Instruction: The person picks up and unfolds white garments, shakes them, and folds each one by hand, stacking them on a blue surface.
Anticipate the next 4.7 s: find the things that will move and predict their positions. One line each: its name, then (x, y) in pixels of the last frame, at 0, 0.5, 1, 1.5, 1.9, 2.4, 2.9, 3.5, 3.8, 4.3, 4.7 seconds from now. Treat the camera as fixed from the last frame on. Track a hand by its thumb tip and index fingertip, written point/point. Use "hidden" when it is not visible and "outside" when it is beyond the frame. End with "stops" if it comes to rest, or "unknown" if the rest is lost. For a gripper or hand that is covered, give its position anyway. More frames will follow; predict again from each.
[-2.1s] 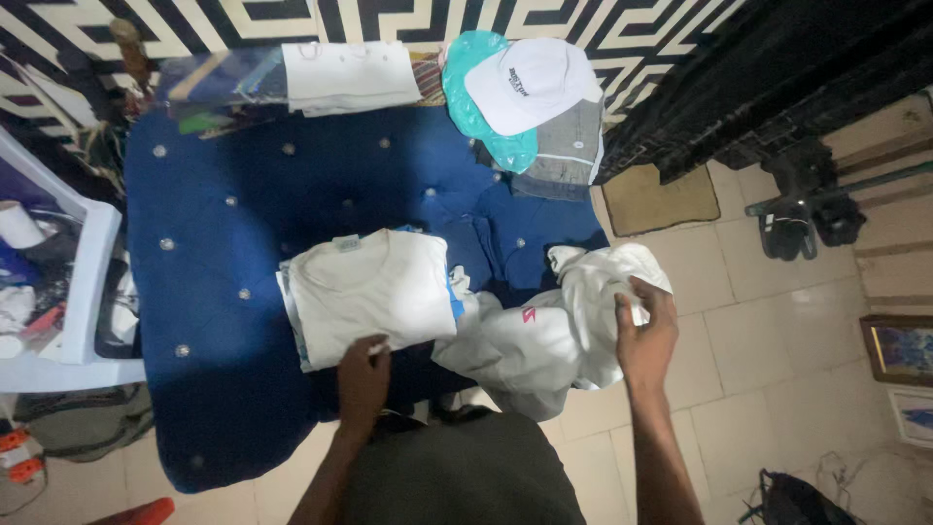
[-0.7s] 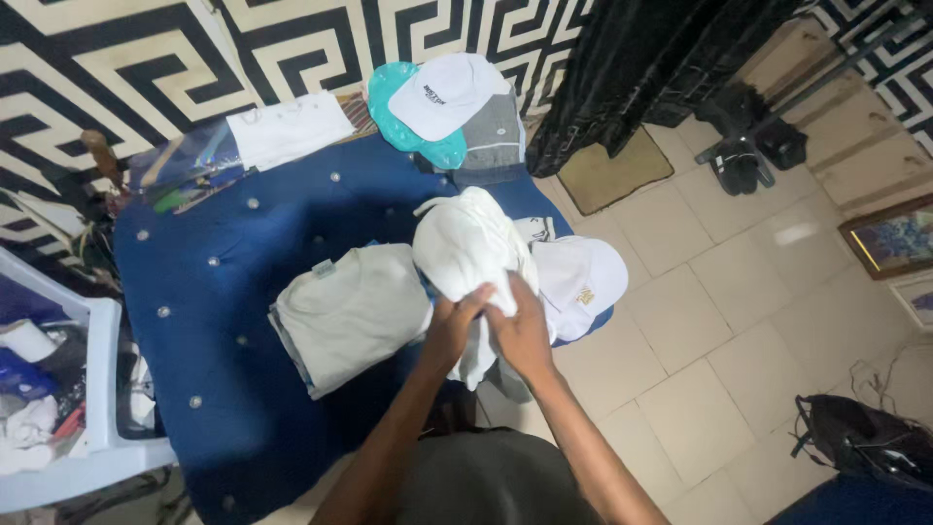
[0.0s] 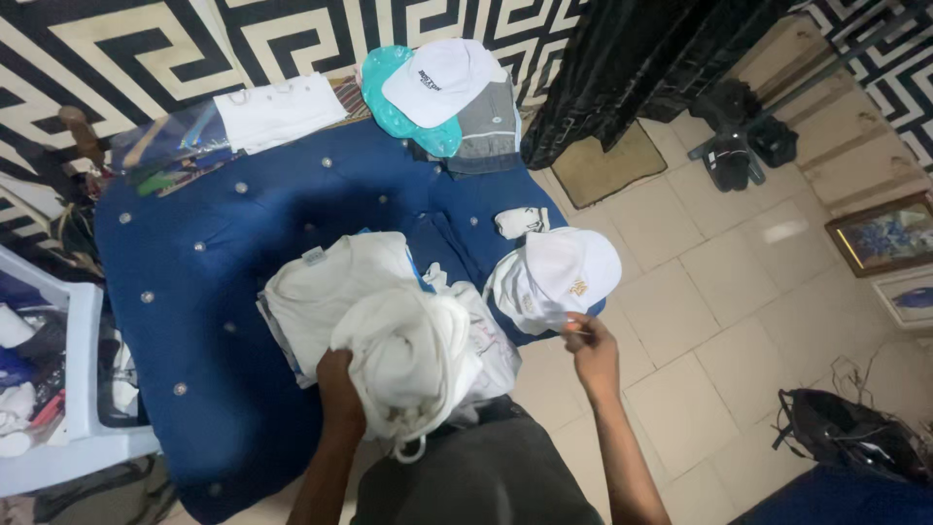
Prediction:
white hoodie with pink print: (415, 357) (440, 350) (495, 301) (477, 278) (476, 311) stops
white Star Wars cap: hidden hidden (576, 272) (576, 272) (576, 272) (551, 285) (559, 278) (560, 294) (586, 283) (595, 284) (551, 297)
white cap with small gold emblem: (571, 271) (590, 262) (630, 227) (689, 214) (668, 223) (634, 267) (638, 279) (690, 267) (703, 299) (701, 303) (641, 301)
left hand: (354, 355)/(359, 346) (367, 351)/(374, 344) (433, 295)/(423, 291) (430, 259)/(398, 266) (493, 285)/(486, 287) (520, 293)/(520, 295) (512, 290)/(520, 282) (492, 305)/(506, 296) (505, 302)/(519, 292) (482, 302)/(478, 299) (510, 305)/(503, 294)
right hand: (571, 335)/(568, 316) (531, 297)/(552, 249) (620, 243)/(616, 243) (693, 211)/(687, 199) (663, 218)/(661, 207) (583, 253)/(581, 240) (582, 273)/(584, 254) (671, 230)/(669, 235) (604, 276)/(594, 262) (615, 284)/(596, 276) (561, 302)/(536, 289)

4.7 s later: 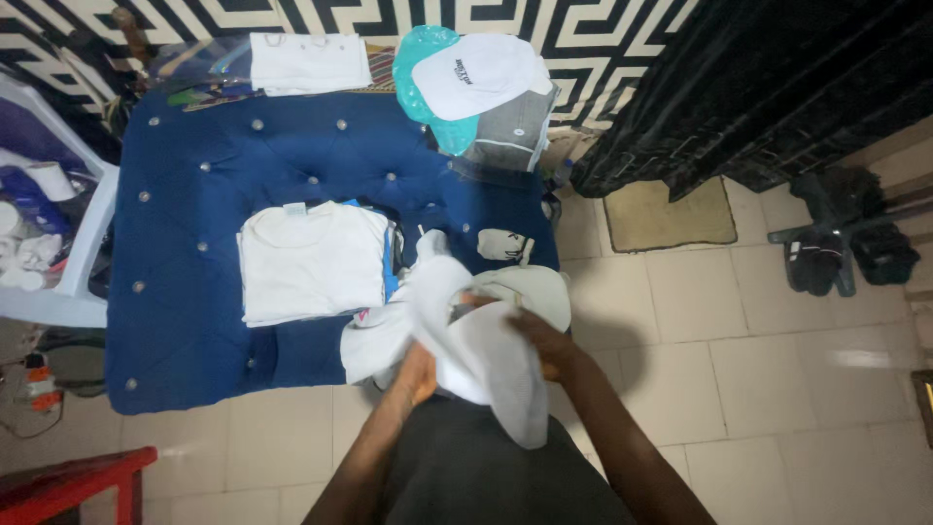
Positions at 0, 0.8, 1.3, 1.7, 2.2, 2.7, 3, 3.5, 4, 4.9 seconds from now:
white hoodie with pink print: (385, 327) (385, 327) (385, 327) (385, 327) (385, 327) (385, 327) (385, 327) (385, 327) (410, 313) (419, 355)
white Star Wars cap: (452, 332) (478, 336) (475, 332) (503, 311) (526, 315) (515, 321) (512, 319) (507, 322) (518, 321) (518, 321)
left hand: (447, 322)/(451, 308) (478, 355)/(471, 317) (478, 350)/(457, 296) (477, 319)/(448, 275) (511, 305)/(477, 288) (462, 316)/(452, 317) (498, 318)/(482, 300) (417, 331)/(403, 321) (392, 337)/(392, 336) (356, 383)/(365, 384)
right hand: (480, 339)/(470, 316) (484, 295)/(468, 293) (467, 336)/(472, 299) (516, 312)/(515, 292) (562, 312)/(577, 288) (556, 302)/(572, 280) (534, 310)/(531, 286) (547, 317)/(543, 293) (560, 348)/(550, 333) (457, 373)/(453, 321)

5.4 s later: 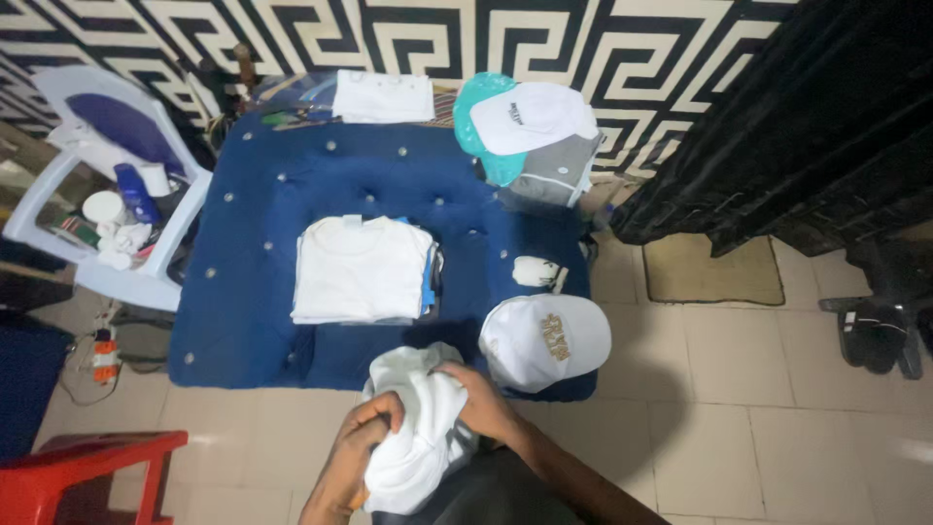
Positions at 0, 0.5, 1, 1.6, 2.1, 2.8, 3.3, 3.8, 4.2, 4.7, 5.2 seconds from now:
white hoodie with pink print: (413, 423) (362, 461) outside outside outside outside outside outside outside outside outside
left hand: (389, 434)/(395, 430) (306, 394)/(306, 390) (412, 487)/(429, 480) (429, 503)/(443, 475) outside/(382, 523) outside outside outside outside outside outside
right hand: (434, 400)/(429, 375) (396, 431)/(394, 396) (382, 496)/(385, 449) (518, 491)/(494, 451) (574, 506)/(529, 454) outside/(496, 504) outside outside outside outside/(320, 510) outside

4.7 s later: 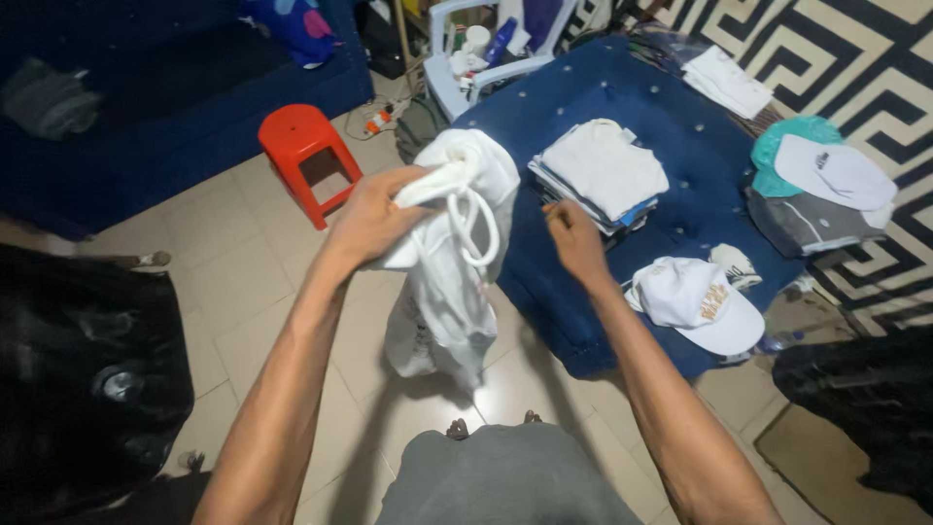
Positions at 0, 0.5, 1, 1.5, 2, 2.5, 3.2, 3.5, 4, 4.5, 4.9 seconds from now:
white hoodie with pink print: (449, 255) (421, 247) (450, 224) (521, 284) (512, 294) (478, 287) (482, 276) (456, 283) (459, 237) (457, 238) (465, 264)
left hand: (429, 210)/(440, 177) (315, 194)/(330, 160) (295, 180)/(276, 159) (439, 252)/(435, 229) (398, 260)/(403, 204) (355, 214)/(362, 191) (339, 231)/(335, 233) (310, 261)/(314, 248) (216, 237)/(216, 213) (250, 210)/(251, 188) (262, 171)/(263, 184)
right hand: (547, 217)/(548, 215) (532, 200)/(521, 183) (588, 142)/(569, 130) (612, 156)/(604, 148) (656, 214)/(640, 201) (610, 200)/(607, 179) (642, 171)/(637, 170) (650, 164)/(647, 169) (655, 139)/(651, 144) (649, 147)/(645, 150) (664, 160)/(666, 167)

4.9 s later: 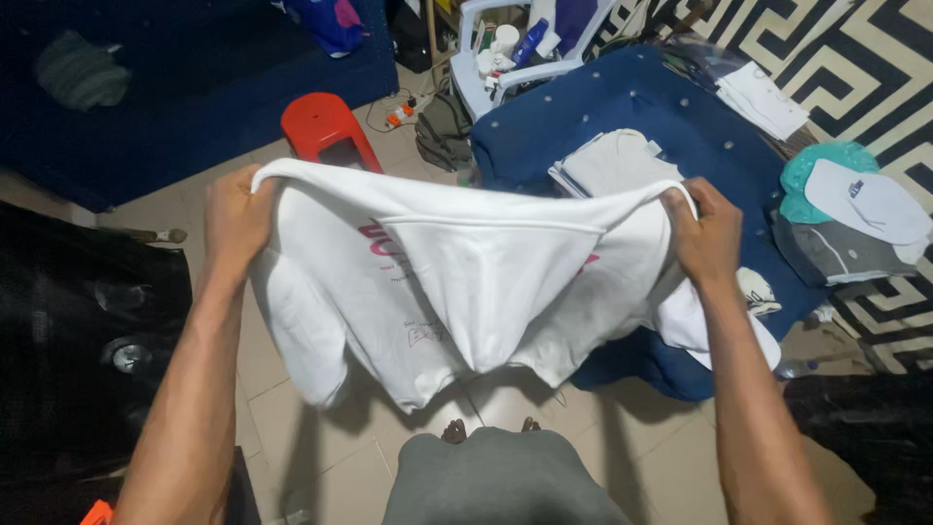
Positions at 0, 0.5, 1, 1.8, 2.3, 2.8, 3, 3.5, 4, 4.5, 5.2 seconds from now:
white hoodie with pink print: (466, 277) (489, 285) (579, 269) (886, 236) (903, 234) (686, 154) (659, 162) (650, 177) (639, 183) (625, 189) (629, 206)
left hand: (275, 173)/(276, 184) (305, 176)/(303, 179) (458, 55)/(446, 50) outside outside (701, 36)/(701, 49) (664, 57)/(658, 68) (617, 120)/(604, 92) (582, 145)/(577, 148) (543, 154)/(521, 161) (489, 198)/(485, 200)
right hand: (676, 187)/(679, 194) (714, 267)/(724, 287) (864, 400)/(853, 403) outside outside (590, 174)/(594, 171) (553, 177)/(559, 171) (534, 185)/(539, 181) (528, 193)/(531, 187) (646, 295)/(627, 302) (684, 321)/(675, 318)

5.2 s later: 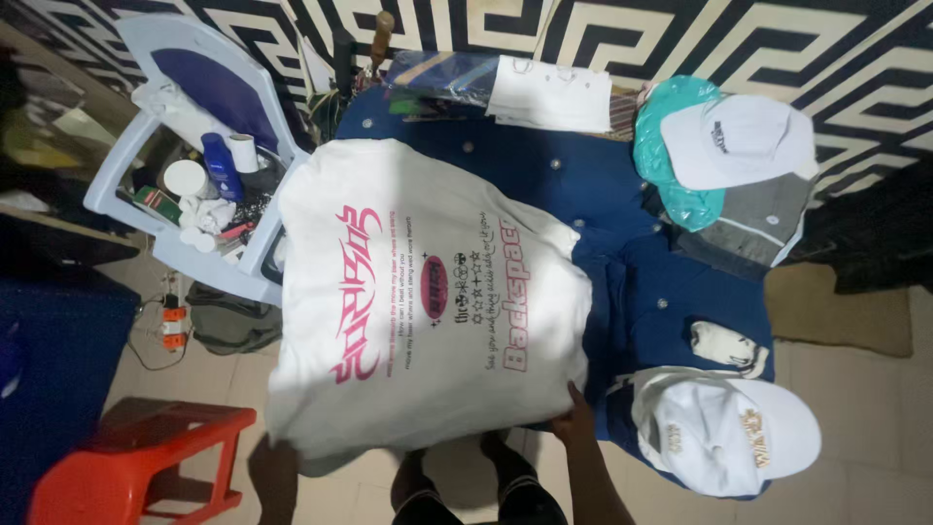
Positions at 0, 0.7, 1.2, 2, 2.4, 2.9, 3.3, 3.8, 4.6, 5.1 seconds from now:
white hoodie with pink print: (430, 299) (428, 305) (432, 302) (408, 271) (407, 269) (414, 274) (409, 284) (420, 278) stops
left hand: (290, 442)/(290, 442) (334, 444)/(328, 435) (325, 439)/(321, 431) (296, 295)/(298, 294) (334, 288)/(317, 294) (408, 296)/(397, 287) (365, 316)/(360, 304) (346, 309)/(324, 297) (321, 323)/(311, 308) (305, 305)/(294, 300)
right hand: (570, 372)/(558, 365) (577, 405)/(585, 390) (589, 403)/(611, 385) (601, 295)/(603, 288) (558, 292)/(568, 273) (526, 276)/(526, 264) (532, 312)/(533, 293) (560, 303)/(561, 286) (590, 325)/(596, 324) (583, 294)/(584, 280)

